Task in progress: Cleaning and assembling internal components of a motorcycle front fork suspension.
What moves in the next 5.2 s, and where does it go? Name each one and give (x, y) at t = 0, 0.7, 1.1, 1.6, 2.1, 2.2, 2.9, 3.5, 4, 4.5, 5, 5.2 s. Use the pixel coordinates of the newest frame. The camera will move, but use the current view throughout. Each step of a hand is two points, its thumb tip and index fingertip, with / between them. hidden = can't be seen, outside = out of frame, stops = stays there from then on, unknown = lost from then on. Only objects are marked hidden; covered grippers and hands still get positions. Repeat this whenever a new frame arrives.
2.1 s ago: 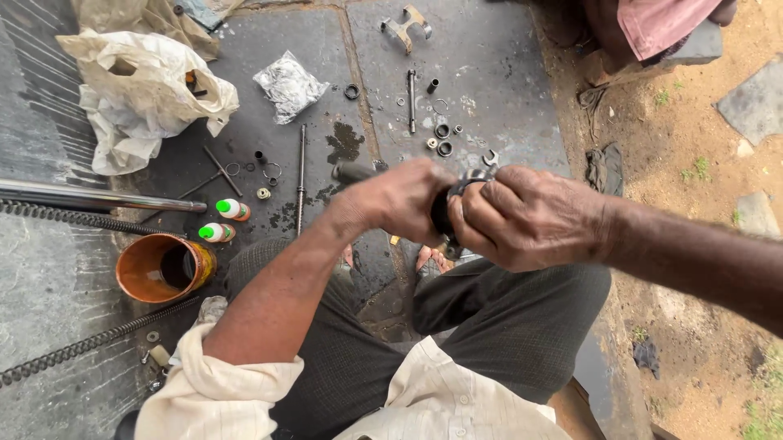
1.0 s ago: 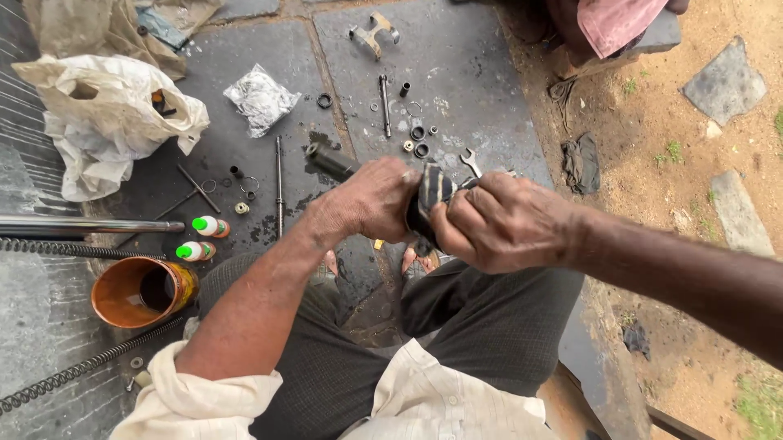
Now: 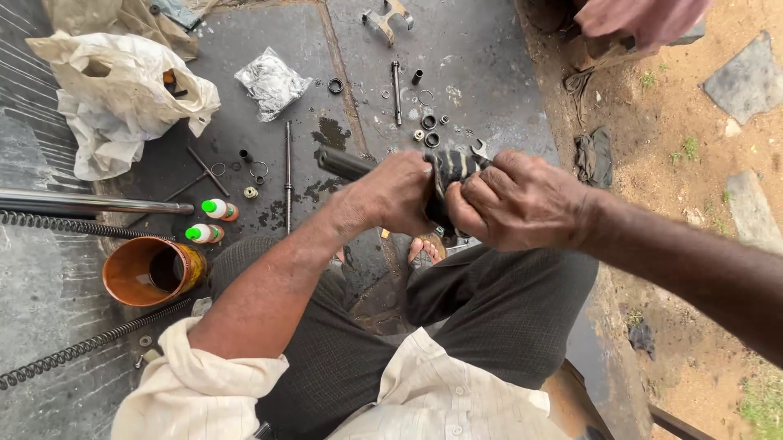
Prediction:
black fork outer tube: (391, 180) (371, 155) (375, 188) (362, 182) (351, 166) (379, 173) (396, 196) (366, 184) (405, 200) (355, 162) (397, 169) (384, 172)
dark striped rag: (453, 177) (494, 163) (419, 182) (441, 201) (462, 182) (520, 165) (453, 198) (455, 206) (453, 202) (463, 205) (482, 168) (493, 189)
left hand: (436, 209)/(436, 194) (410, 145)/(399, 125) (428, 197)/(422, 173) (423, 210)/(420, 184) (427, 167)/(416, 149) (430, 179)/(423, 146) (448, 205)/(436, 171) (437, 168)/(421, 150) (454, 224)/(460, 197) (433, 144)/(428, 141) (460, 186)/(455, 159) (441, 170)/(431, 157)
right hand: (472, 164)/(477, 160) (507, 157)/(508, 140) (480, 204)/(434, 184) (472, 219)/(460, 216) (494, 184)/(488, 169) (544, 163)/(538, 149) (448, 185)/(450, 151) (464, 164)/(465, 153) (462, 194)/(462, 180) (463, 161)/(460, 156) (481, 174)/(487, 157) (510, 166)/(518, 150)

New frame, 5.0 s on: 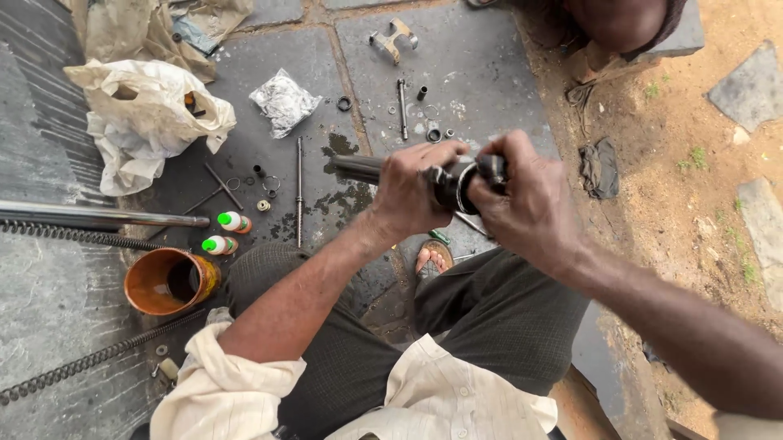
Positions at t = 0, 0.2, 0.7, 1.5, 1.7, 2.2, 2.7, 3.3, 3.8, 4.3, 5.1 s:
black fork outer tube: (406, 176) (395, 179) (387, 188) (405, 202) (403, 204) (392, 208) (372, 177) (397, 191) (402, 196) stops
dark striped rag: (487, 175) (498, 194) (443, 166) (467, 183) (454, 169) (445, 182) (500, 188) (466, 199) (459, 229) (462, 236) (458, 188)
left hand: (467, 192)/(462, 167) (449, 178)/(439, 164) (447, 198)/(432, 180) (453, 219)/(450, 185) (445, 225)/(444, 189) (430, 230)/(436, 213) (428, 167)/(419, 163) (445, 205)/(443, 169) (450, 222)/(450, 170) (450, 207)/(444, 170) (446, 209)/(450, 168)
right hand: (486, 180)/(492, 164) (514, 172)/(521, 158) (443, 227)/(432, 209) (498, 202)/(495, 172) (493, 228)/(451, 214) (494, 229)/(452, 233) (508, 192)/(511, 175) (465, 230)/(461, 214) (450, 234)/(453, 210) (445, 247)/(450, 219) (469, 221)/(452, 190)

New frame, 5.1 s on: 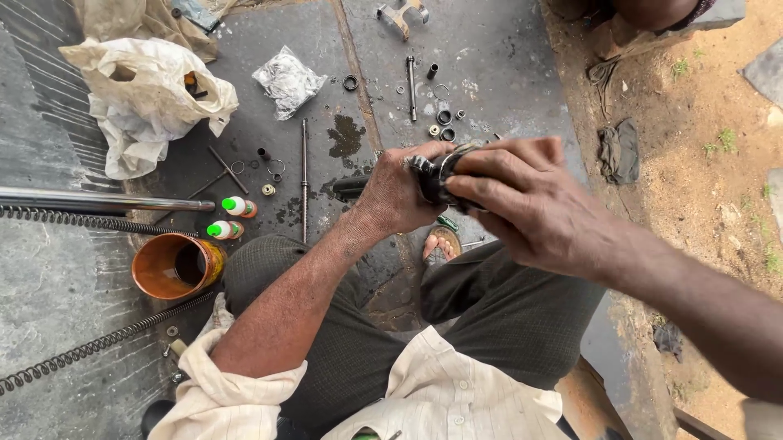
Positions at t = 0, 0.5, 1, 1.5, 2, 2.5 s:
black fork outer tube: (406, 182) (402, 193) (384, 189) (381, 169) (372, 162) (403, 163)
dark striped rag: (462, 177) (467, 195) (464, 189) (456, 183) (484, 197) (504, 176)
left hand: (450, 197)/(455, 154) (445, 205)/(454, 172) (442, 182)/(436, 168) (440, 163)/(439, 141) (450, 152)/(441, 141) (436, 147)/(422, 111)
right hand: (472, 212)/(455, 179) (485, 198)/(455, 187) (468, 174)/(473, 166) (477, 165)/(477, 155) (487, 172)/(493, 158) (532, 167)/(515, 152)

